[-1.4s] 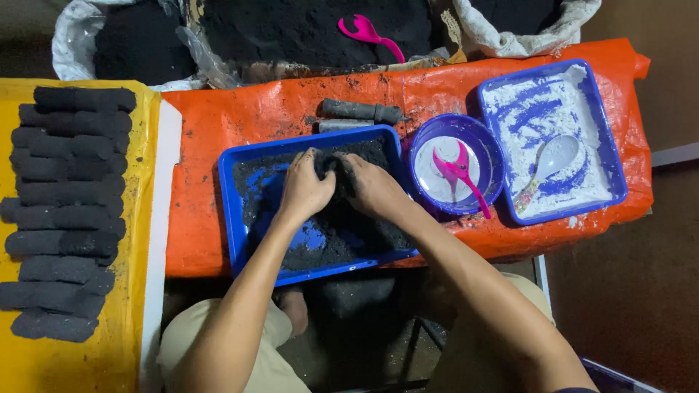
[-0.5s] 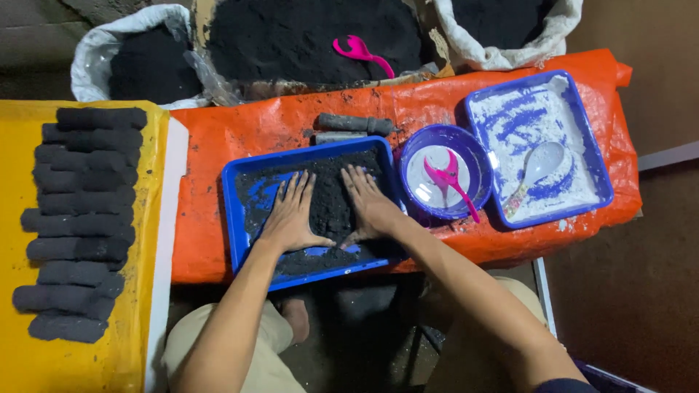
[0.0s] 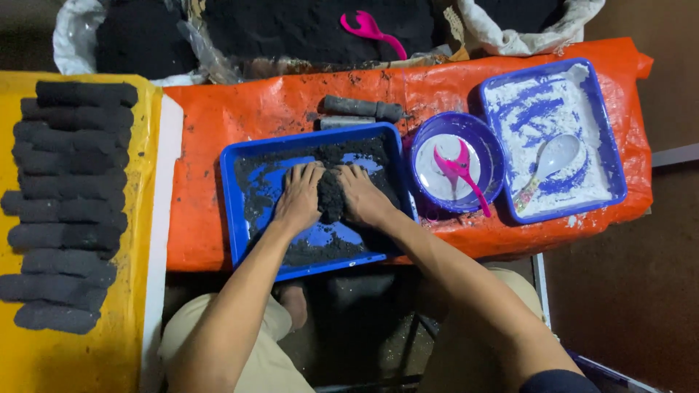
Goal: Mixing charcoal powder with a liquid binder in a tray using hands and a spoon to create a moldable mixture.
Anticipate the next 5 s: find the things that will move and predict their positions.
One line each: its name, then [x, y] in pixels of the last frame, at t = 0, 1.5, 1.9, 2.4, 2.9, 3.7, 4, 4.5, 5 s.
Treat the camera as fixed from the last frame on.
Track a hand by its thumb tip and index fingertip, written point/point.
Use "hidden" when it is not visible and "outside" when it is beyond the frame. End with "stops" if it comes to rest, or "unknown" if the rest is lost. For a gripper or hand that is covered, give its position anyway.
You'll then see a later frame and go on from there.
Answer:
black charcoal mixture: [331, 196] [326, 190] [329, 191] [326, 206] [324, 204] [349, 204] [351, 203] [340, 203] [331, 202]
left hand: [333, 204]/[320, 165] [306, 178]/[272, 163] [323, 181]/[318, 165] [312, 171]/[314, 169] [304, 175]/[317, 193] [348, 210]/[340, 200] [348, 198]/[339, 199] [350, 228]/[336, 184] [328, 218]/[325, 183]
right hand: [338, 210]/[331, 174] [332, 191]/[355, 146] [319, 184]/[320, 159] [325, 227]/[320, 188] [333, 207]/[332, 194] [359, 213]/[366, 199] [360, 213]/[368, 201] [352, 198]/[359, 176] [331, 210]/[336, 186]

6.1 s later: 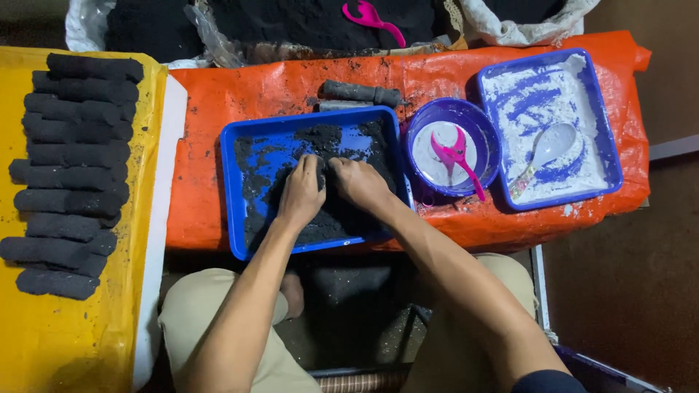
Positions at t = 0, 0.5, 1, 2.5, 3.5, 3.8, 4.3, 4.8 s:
black charcoal mixture: [329, 180] [328, 179] [321, 177] [323, 179] [320, 182] [320, 174] [326, 164] [325, 171]
left hand: [321, 175]/[320, 164] [318, 162]/[312, 166] [308, 155]/[313, 157] [309, 153]/[315, 155] [314, 164]/[312, 164] [315, 170]/[310, 153] [317, 168]/[315, 142] [312, 160]/[307, 138]
right hand: [341, 180]/[332, 165] [337, 167]/[337, 159] [327, 175]/[323, 153] [324, 203]/[326, 157] [328, 182]/[324, 172] [334, 173]/[328, 163] [335, 174]/[336, 153] [325, 193]/[338, 136]

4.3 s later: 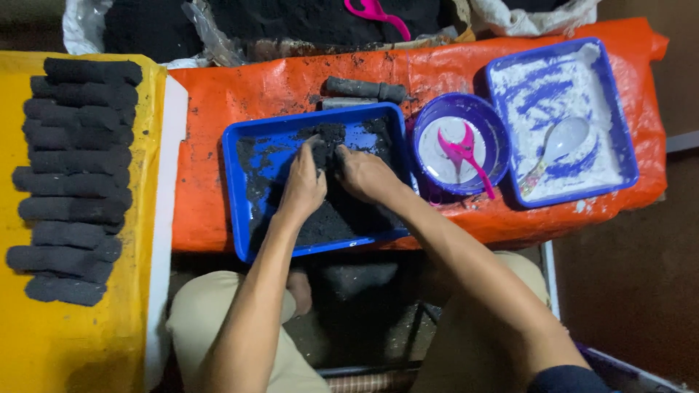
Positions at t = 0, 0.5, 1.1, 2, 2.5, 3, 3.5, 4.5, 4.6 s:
black charcoal mixture: [330, 166] [329, 173] [326, 194] [325, 195] [332, 189] [329, 191] [320, 185] [331, 186] [322, 185]
left hand: [320, 171]/[318, 143] [315, 162]/[310, 139] [317, 164]/[321, 179] [314, 213]/[317, 182] [306, 197]/[316, 167] [321, 198]/[307, 168] [321, 216]/[295, 169] [282, 170]/[241, 147] [282, 171]/[242, 148]
right hand: [339, 175]/[339, 154] [329, 196]/[342, 137] [328, 196]/[328, 179] [343, 213]/[331, 178] [356, 195]/[345, 159] [343, 191]/[335, 162] [339, 196]/[330, 157] [342, 232]/[365, 151] [329, 224]/[333, 151]

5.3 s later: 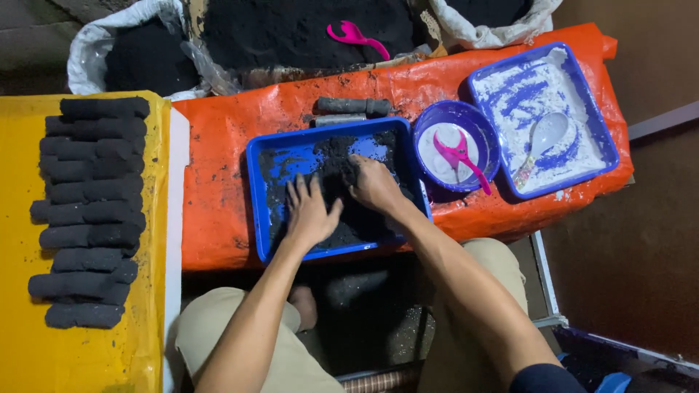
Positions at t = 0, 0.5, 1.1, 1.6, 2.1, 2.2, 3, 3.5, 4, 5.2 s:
black charcoal mixture: [336, 186] [342, 187] [342, 188] [341, 189] [342, 187] [345, 186] [360, 186] [347, 188] [345, 195] [360, 188]
left hand: [340, 205]/[314, 178] [357, 215]/[324, 159] [357, 214]/[330, 160] [353, 216]/[333, 161] [348, 216]/[334, 168] [345, 211]/[337, 176] [346, 180]/[346, 165] [339, 171]/[328, 155] [344, 183]/[343, 179] [357, 201]/[348, 161]
right hand: [351, 184]/[346, 163] [342, 198]/[342, 167] [348, 189]/[353, 184] [353, 185]/[350, 170] [345, 184]/[344, 167] [343, 188]/[346, 161] [369, 189]/[370, 175] [343, 233]/[349, 157] [348, 189]/[346, 182] [360, 198]/[363, 183]

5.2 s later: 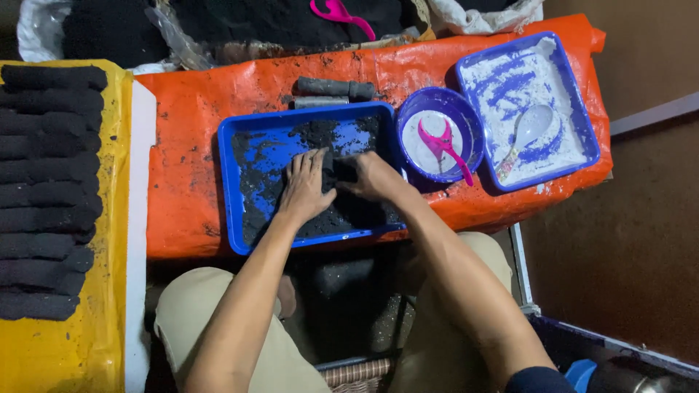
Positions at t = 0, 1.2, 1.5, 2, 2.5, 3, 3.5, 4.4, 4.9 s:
purple plastic bowl: [439, 134] [439, 134] [439, 134] [439, 134] [439, 134] [445, 133] [446, 133] [308, 121] [276, 118]
pink plastic spoon: [447, 146] [447, 146] [447, 146] [430, 129] [455, 151] [458, 147] [464, 136] [393, 131] [371, 159]
black charcoal mixture: [339, 175] [342, 174] [342, 176] [341, 182] [360, 192] [332, 197] stops
left hand: [334, 189]/[326, 146] [326, 179]/[327, 153] [323, 168]/[327, 150] [336, 169]/[329, 159] [351, 159]/[343, 148] [415, 143]/[402, 149] [413, 141]/[409, 147] [261, 142]/[258, 149] [228, 143]/[230, 152]
right hand: [338, 185]/[341, 169] [345, 167]/[349, 162] [357, 177]/[360, 170] [426, 137]/[429, 124] [483, 154]/[481, 161] [479, 150]/[472, 156] [477, 147]/[475, 153] [410, 149]/[408, 153] [392, 171]/[394, 178]

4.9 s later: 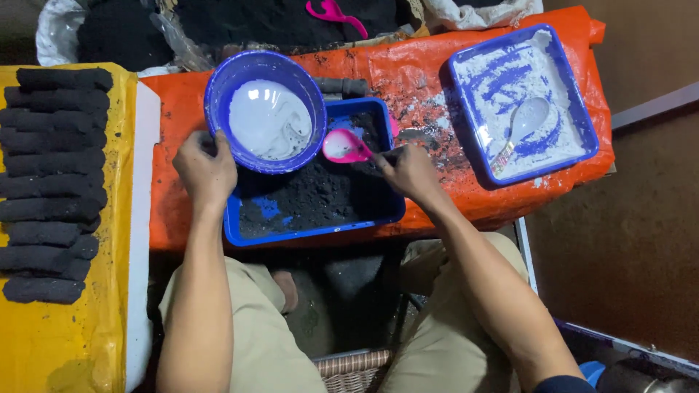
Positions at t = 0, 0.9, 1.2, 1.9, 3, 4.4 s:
purple plastic bowl: [265, 111] [277, 106] [276, 102] [276, 99] [261, 95] [222, 85]
pink plastic spoon: [358, 151] [341, 162] [340, 159] [339, 157] [333, 154] [344, 161]
left hand: [218, 135]/[222, 144] [229, 126]/[231, 133] [225, 122]/[229, 129] [225, 120]/[228, 130] [212, 119]/[216, 128] [178, 114]/[183, 121]
right hand: [379, 163]/[382, 171] [361, 170]/[367, 176] [359, 168]/[363, 171] [358, 165]/[362, 170] [356, 164]/[358, 171] [362, 169]/[365, 165]

